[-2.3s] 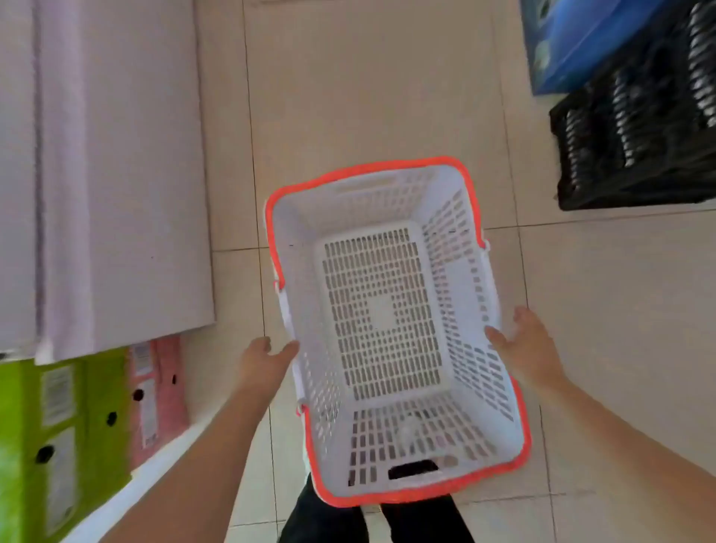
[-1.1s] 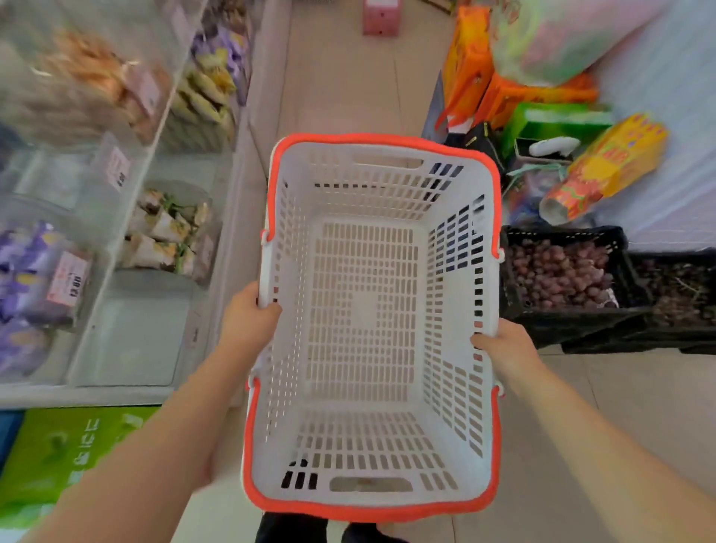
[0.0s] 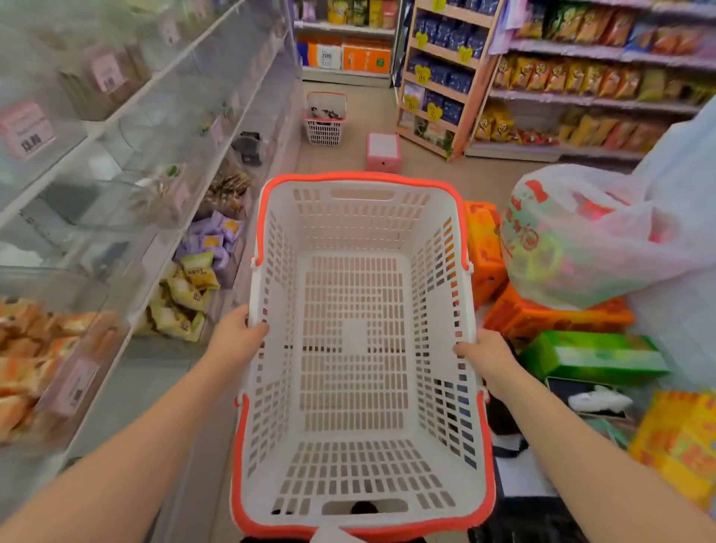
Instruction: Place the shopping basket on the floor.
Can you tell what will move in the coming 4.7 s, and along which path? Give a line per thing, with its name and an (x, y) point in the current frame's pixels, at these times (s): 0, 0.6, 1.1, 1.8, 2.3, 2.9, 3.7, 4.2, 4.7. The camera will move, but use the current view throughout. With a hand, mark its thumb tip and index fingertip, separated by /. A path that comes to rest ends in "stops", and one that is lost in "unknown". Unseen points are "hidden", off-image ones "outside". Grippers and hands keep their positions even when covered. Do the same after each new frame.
white shopping basket with orange handles: (360, 347) (346, 170) (362, 107) (353, 53) (349, 36) (331, 26) (323, 60) (333, 75) (333, 106)
left hand: (264, 324)/(270, 317) (288, 172)/(289, 172) (317, 114)/(318, 115) (320, 62)/(322, 61) (319, 46)/(319, 48) (306, 33)/(304, 36) (334, 53)/(334, 60) (342, 79)/(340, 84) (340, 110)/(338, 113)
right hand: (455, 347)/(450, 335) (410, 199)/(409, 198) (408, 135)/(406, 136) (392, 80)/(389, 80) (380, 57)/(378, 58) (360, 44)/(359, 45) (341, 64)/(340, 67) (340, 76)/(342, 78) (334, 104)/(332, 106)

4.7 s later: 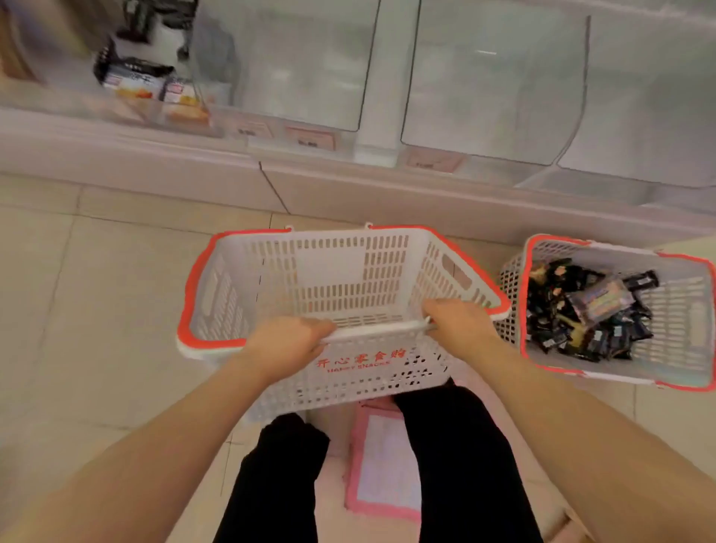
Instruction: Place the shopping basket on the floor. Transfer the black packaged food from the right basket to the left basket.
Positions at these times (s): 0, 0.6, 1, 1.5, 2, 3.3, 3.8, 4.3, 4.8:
white shopping basket with orange handles: (339, 308) (336, 268) (327, 251) (311, 247) (347, 239) (331, 242) (329, 251) stops
left hand: (326, 337)/(329, 325) (314, 332)/(317, 320) (336, 350)/(347, 334) (394, 343)/(397, 329) (421, 343)/(420, 335) (469, 323)/(486, 310) (515, 310)/(522, 303) (526, 300)/(518, 283) (527, 309)/(522, 289)
right hand: (430, 319)/(427, 312) (371, 328)/(372, 323) (374, 356)/(378, 339) (430, 290)/(438, 263) (476, 297)/(481, 292) (499, 345)/(478, 321) (518, 339)/(506, 328) (523, 341)/(510, 321) (557, 330)/(551, 322)

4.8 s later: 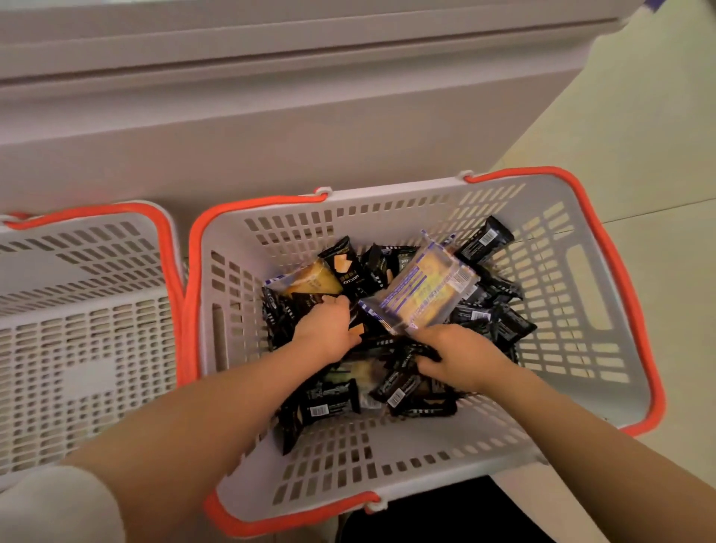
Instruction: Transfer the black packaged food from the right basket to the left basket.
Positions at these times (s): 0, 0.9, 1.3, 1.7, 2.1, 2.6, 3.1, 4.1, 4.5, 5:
bunch of black snack packets: hidden (329, 316) (331, 315) (331, 320) (300, 335) (105, 415) (145, 414) stops
bunch of black snack packets: (416, 360) (436, 334) (439, 333) (412, 346) (384, 334) (172, 365) (169, 353) (162, 331) stops
bunch of black snack packets: hidden hidden hidden hidden hidden hidden hidden (337, 273) (337, 260) (344, 306)
left hand: (359, 334)/(344, 300) (349, 325)/(330, 299) (349, 323)/(322, 284) (344, 339)/(321, 307) (322, 333)/(295, 295) (83, 408)/(47, 411) (122, 389)/(133, 362) (283, 335)/(298, 296) (305, 331)/(311, 314) (328, 353)/(323, 331)
right hand: (412, 357)/(404, 342) (435, 349)/(464, 335) (431, 352)/(466, 326) (408, 357)/(433, 339) (365, 362)/(381, 336) (60, 419)/(110, 369) (207, 319)/(215, 310) (336, 282)/(340, 269) (332, 270)/(345, 246) (345, 318)/(346, 286)

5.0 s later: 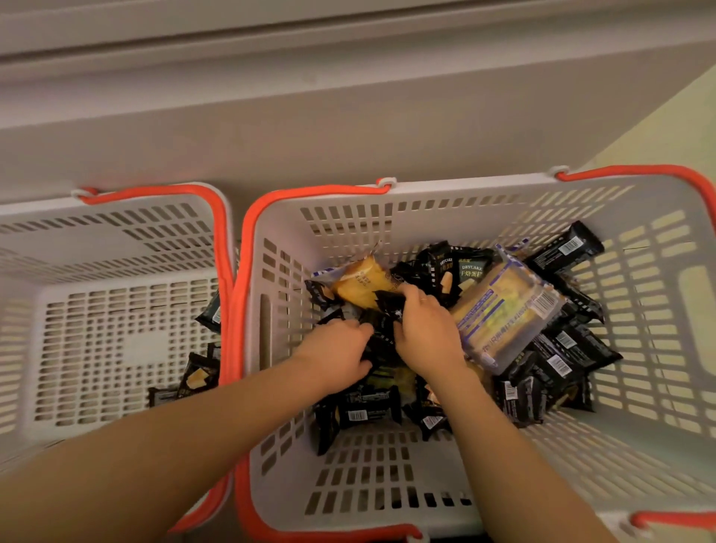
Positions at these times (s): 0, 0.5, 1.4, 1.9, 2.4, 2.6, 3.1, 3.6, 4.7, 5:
bunch of black snack packets: (352, 330) (346, 303) (352, 320) (352, 282) (193, 285) (181, 354) (216, 379) (171, 353) stops
bunch of black snack packets: (392, 305) (393, 312) (389, 314) (443, 294) (243, 316) (199, 328) (199, 319) stops
bunch of black snack packets: hidden hidden hidden hidden hidden hidden hidden (297, 458) (363, 414) (369, 407)
left hand: (373, 355)/(369, 331) (358, 307)/(339, 294) (361, 347)/(343, 308) (352, 295)/(348, 279) (147, 308)/(136, 292) (126, 390)/(124, 379) (168, 437)/(165, 429) (254, 390)/(277, 363) (323, 406)/(326, 395) (368, 388)/(352, 375)
right hand: (394, 320)/(398, 285) (390, 327)/(402, 289) (388, 338)/(406, 291) (421, 298)/(443, 282) (168, 380)/(202, 300) (168, 379)/(156, 326) (113, 422)/(136, 380) (365, 351)/(368, 331) (365, 345)/(384, 310) (366, 330)/(386, 304)

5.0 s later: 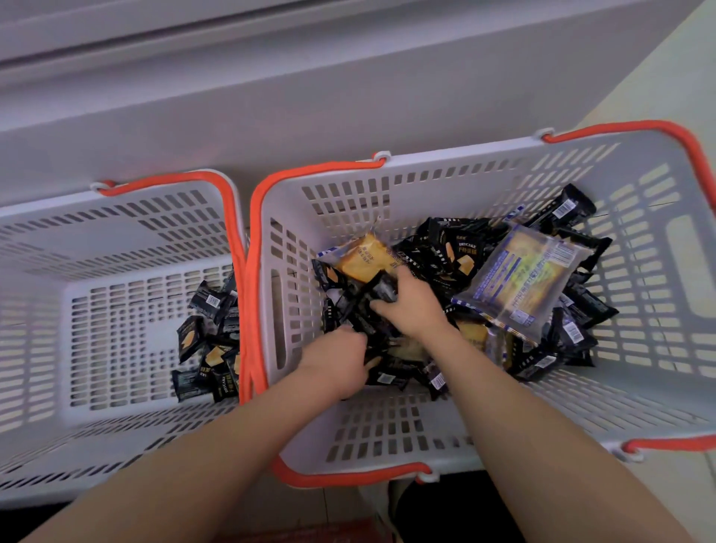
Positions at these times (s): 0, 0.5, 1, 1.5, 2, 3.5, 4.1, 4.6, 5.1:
bunch of black snack packets: (378, 372) (400, 374) (402, 361) (381, 349) (141, 285) (212, 353) hidden hidden hidden
bunch of black snack packets: (378, 293) (430, 258) (433, 256) (411, 262) (231, 291) hidden hidden hidden hidden
bunch of black snack packets: hidden hidden hidden hidden hidden (360, 354) (362, 338) (372, 323) (373, 321)
bunch of black snack packets: hidden hidden hidden hidden hidden (437, 373) (437, 374) (432, 344) (446, 334)
left hand: (376, 354)/(361, 344) (410, 374)/(398, 348) (406, 382)/(392, 348) (394, 371)/(375, 352) (144, 284)/(135, 280) (354, 357)/(361, 348) (357, 364)/(373, 346) (373, 331)/(372, 318) (368, 347)/(397, 306)
right hand: (371, 302)/(389, 277) (416, 267)/(439, 240) (414, 266)/(434, 233) (390, 272)/(411, 237) (188, 298)/(218, 255) (436, 357)/(419, 348) (432, 362)/(420, 344) (423, 354)/(431, 334) (452, 340)/(447, 313)

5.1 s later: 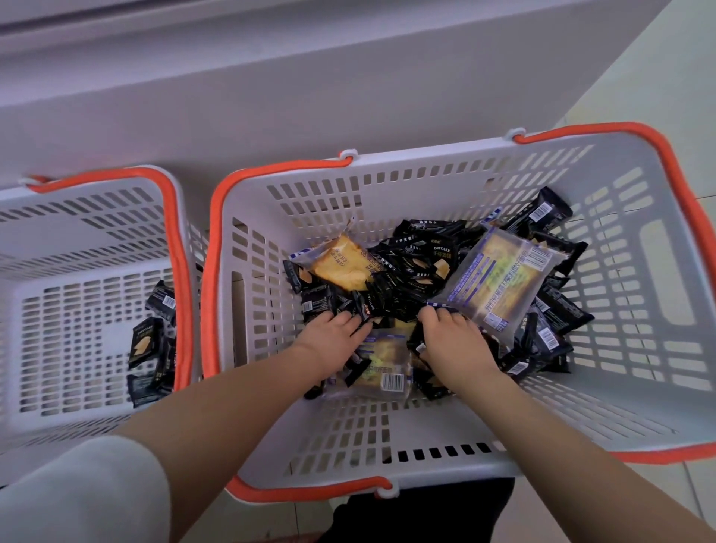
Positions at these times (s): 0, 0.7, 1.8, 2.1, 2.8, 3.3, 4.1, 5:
bunch of black snack packets: (349, 325) (330, 308) (245, 267) (92, 333) (140, 357) stops
bunch of black snack packets: (423, 339) (409, 294) (347, 250) (147, 298) (161, 307) stops
left hand: (342, 352)/(372, 310) (336, 308)/(318, 292) (236, 271)/(211, 253) (52, 341)/(47, 348) (94, 388)/(106, 365) (298, 334)/(304, 318) (339, 329)/(344, 296) (343, 358)/(330, 308)
right hand: (427, 346)/(423, 317) (403, 304)/(410, 271) (316, 271)/(313, 236) (73, 341)/(55, 299) (90, 343)/(100, 329) (376, 321)/(391, 306) (367, 264)/(385, 236) (395, 277)/(396, 241)

